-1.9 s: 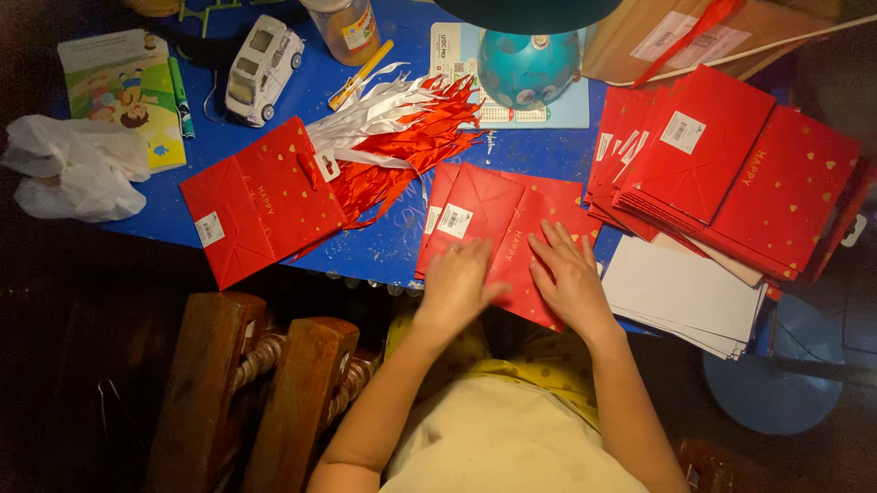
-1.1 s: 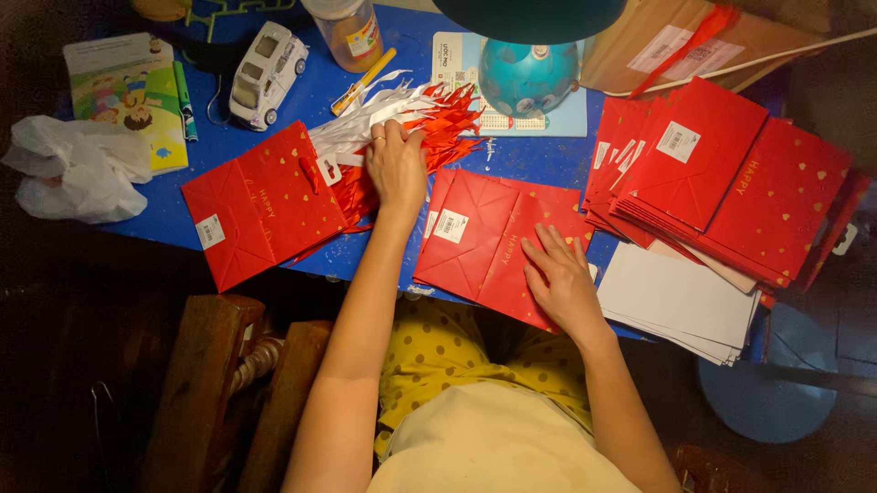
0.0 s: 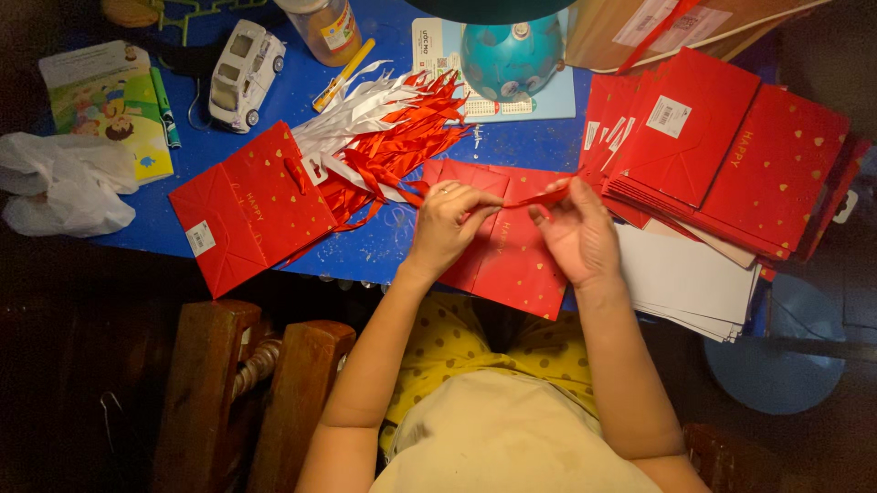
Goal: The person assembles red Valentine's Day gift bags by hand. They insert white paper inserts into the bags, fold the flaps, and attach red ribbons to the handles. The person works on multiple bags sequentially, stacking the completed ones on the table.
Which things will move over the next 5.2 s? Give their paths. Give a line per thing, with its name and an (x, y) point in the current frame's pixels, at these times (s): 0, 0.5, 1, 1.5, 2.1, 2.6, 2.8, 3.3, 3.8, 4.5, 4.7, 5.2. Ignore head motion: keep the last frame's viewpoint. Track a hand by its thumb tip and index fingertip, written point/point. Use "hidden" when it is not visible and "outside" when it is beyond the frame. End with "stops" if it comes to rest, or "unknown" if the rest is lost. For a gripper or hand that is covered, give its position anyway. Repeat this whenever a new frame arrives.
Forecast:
red Valentine's gift bag: (504, 240) (504, 240) (495, 241) (493, 237) (491, 238) (492, 239) (493, 239) (478, 233) stops
red satin ribbon: (528, 200) (750, 339) (651, 299) (543, 296) (535, 305) (523, 290) (515, 270) (495, 255) (506, 253) (482, 243) (482, 247) (508, 283)
left hand: (496, 209)/(494, 204) (411, 156)/(402, 127) (556, 305)/(544, 282) (526, 285)/(530, 276) (523, 283)/(526, 269) (518, 278)/(520, 278) (491, 257)/(493, 255) (459, 232)/(464, 225) (487, 231)/(492, 225) (442, 201)/(445, 190) (454, 198)/(456, 186) (531, 242)/(523, 228)
right hand: (580, 181)/(568, 183) (849, 308)/(838, 306) (707, 265)/(692, 258) (552, 281)/(557, 275) (540, 284)/(550, 281) (535, 280)/(549, 283) (542, 279)/(554, 275) (546, 291)/(530, 263) (516, 288)/(515, 273) (517, 281)/(518, 277) (513, 296)/(515, 292) (557, 269)/(560, 253)

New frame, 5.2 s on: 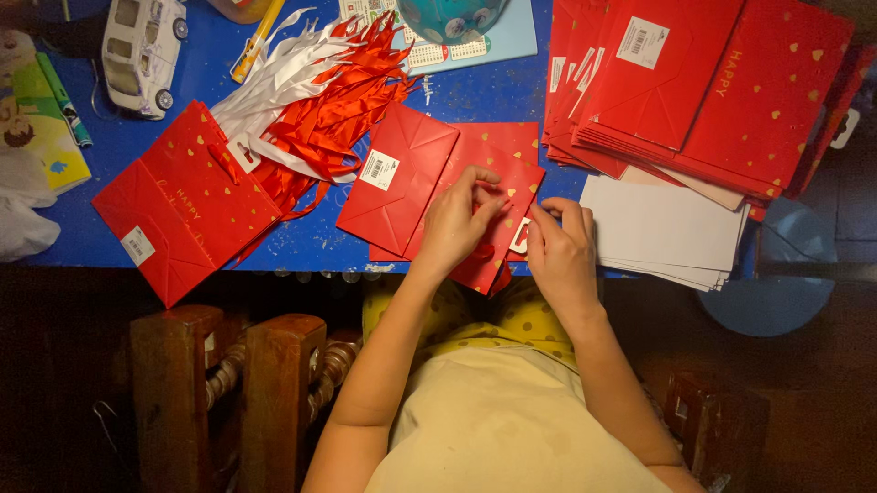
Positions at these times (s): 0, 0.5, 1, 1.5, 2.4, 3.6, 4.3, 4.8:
red Valentine's gift bag: (438, 199) (438, 196) (436, 195) (436, 195) (436, 196) (435, 194) (453, 183) (443, 213)
red satin ribbon: (481, 246) (480, 240) (477, 233) (478, 233) (467, 230) (533, 191) (517, 210) (494, 235)
left hand: (501, 199)/(492, 183) (503, 198)/(490, 184) (501, 198)/(501, 174) (504, 170)/(495, 162) (472, 167)/(475, 171) (507, 251)/(497, 202) (446, 222)/(440, 215) (456, 291)/(457, 282)
right hand: (531, 225)/(533, 207) (534, 203)/(529, 196) (526, 213)/(523, 190) (523, 215)/(520, 192) (528, 206)/(525, 194) (604, 183)/(597, 175) (486, 232)/(502, 231) (529, 233)/(530, 195)

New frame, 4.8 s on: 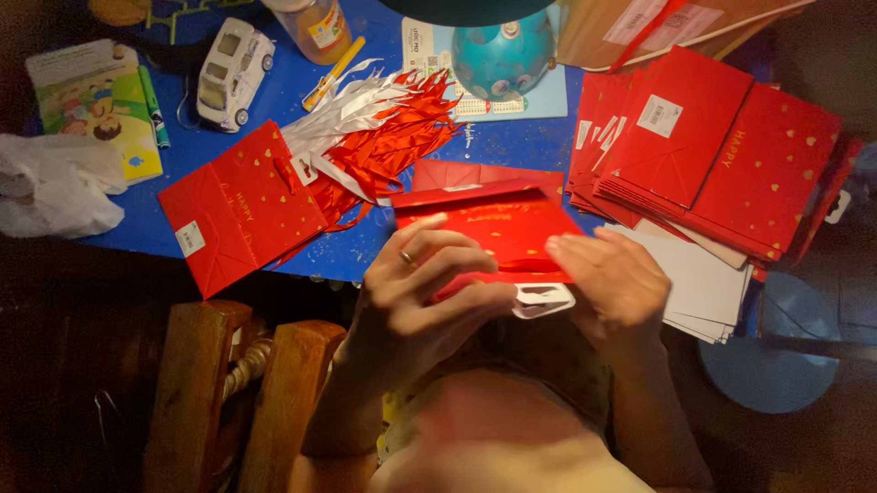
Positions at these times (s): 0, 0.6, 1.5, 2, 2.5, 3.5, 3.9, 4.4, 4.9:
red Valentine's gift bag: (486, 240) (505, 210) (469, 209) (469, 209) (469, 209) (468, 213) (472, 216) (476, 219) (478, 220)
red satin ribbon: hidden (391, 185) (490, 227) (567, 233) (602, 295) (522, 259) (521, 260) (520, 249) (492, 227)
left hand: (494, 305)/(499, 295) (394, 181)/(393, 172) (502, 254)/(502, 248) (530, 300)/(531, 296) (549, 322)/(549, 317) (509, 265)/(512, 244) (514, 256)/(514, 240) (511, 247)/(511, 244) (444, 207)/(444, 202)
right hand: (554, 270)/(559, 236) (591, 246)/(609, 206) (533, 239)/(512, 244) (586, 239)/(580, 233) (639, 246)/(631, 237) (531, 256)/(536, 252) (533, 260)/(537, 255) (537, 254)/(551, 243) (543, 255)/(567, 216)

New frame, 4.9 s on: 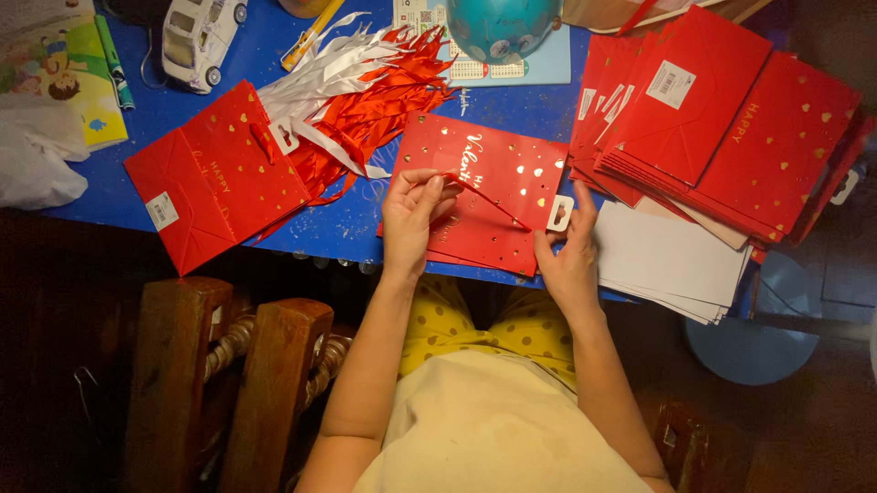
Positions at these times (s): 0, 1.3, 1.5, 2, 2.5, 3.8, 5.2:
red Valentine's gift bag: (473, 194) (468, 207) (467, 209) (471, 219) (472, 223) (473, 220) (505, 222)
red satin ribbon: (486, 201) (513, 239) (512, 243) (512, 248) (508, 247) (569, 202) (486, 264)
left hand: (436, 180)/(436, 174) (518, 201)/(515, 200) (526, 203)/(522, 199) (515, 186)/(527, 196) (517, 204)/(528, 197) (553, 260)/(531, 201) (507, 256)/(525, 220)
right hand: (539, 232)/(566, 191) (538, 246)/(543, 205) (541, 248)/(540, 208) (547, 219)/(545, 207) (555, 211)/(557, 208) (636, 209)/(634, 207) (599, 236)/(639, 189)

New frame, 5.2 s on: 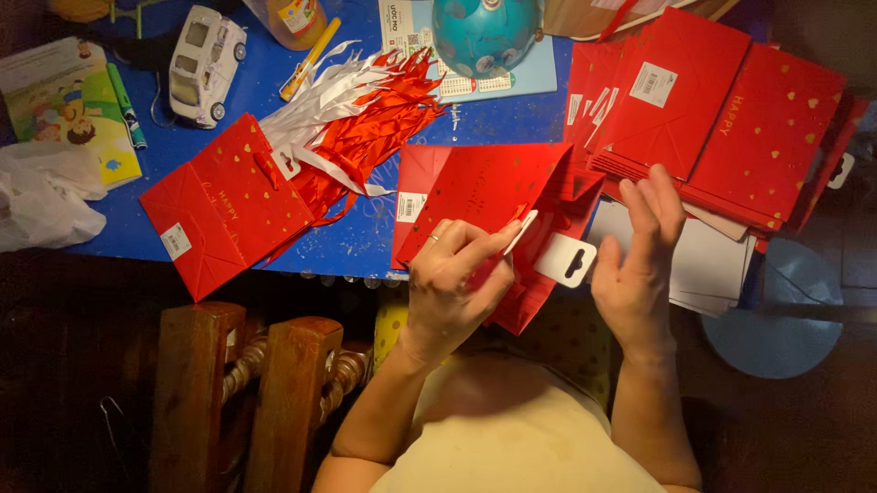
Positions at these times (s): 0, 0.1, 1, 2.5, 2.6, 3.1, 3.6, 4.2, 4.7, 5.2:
red Valentine's gift bag: (493, 226) (503, 238) (515, 177) (497, 188) (498, 188) (498, 192) (507, 192) stops
red satin ribbon: hidden hidden (585, 168) (564, 184) (565, 184) (568, 179) (572, 182) stops
red satin ribbon: (482, 268) (526, 233) hidden hidden hidden hidden hidden hidden hidden hidden
left hand: (503, 260)/(517, 223) (501, 279)/(523, 239) (457, 217)/(462, 192) (465, 279)/(457, 271) (472, 275)/(464, 268) (490, 237)/(480, 203) (504, 238)/(480, 207) (504, 238)/(480, 214) stops
right hand: (596, 235)/(629, 185) (568, 238)/(636, 187) (590, 216)/(610, 182) (480, 260)/(477, 243) (479, 262)/(478, 246) (521, 203)/(514, 193) (521, 203)/(503, 189) stops

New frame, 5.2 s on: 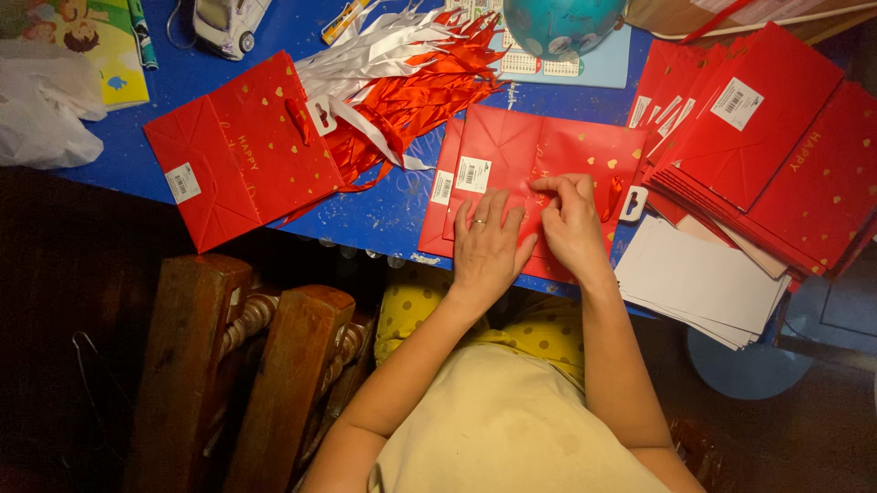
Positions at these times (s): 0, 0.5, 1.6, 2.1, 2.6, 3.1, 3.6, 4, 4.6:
left hand: (533, 238)/(519, 208) (533, 239)/(519, 210) (530, 232)/(521, 181) (530, 230)/(521, 178) (531, 234)/(520, 191) (523, 223)/(518, 182) (521, 226)/(517, 184) (536, 235)/(517, 184) (545, 259)/(518, 183)
right hand: (554, 205)/(537, 186) (554, 206)/(537, 185) (548, 210)/(539, 187) (549, 207)/(541, 185) (550, 206)/(540, 183) (543, 212)/(539, 179) (529, 212)/(530, 180) (608, 230)/(620, 206) (601, 243)/(621, 224)

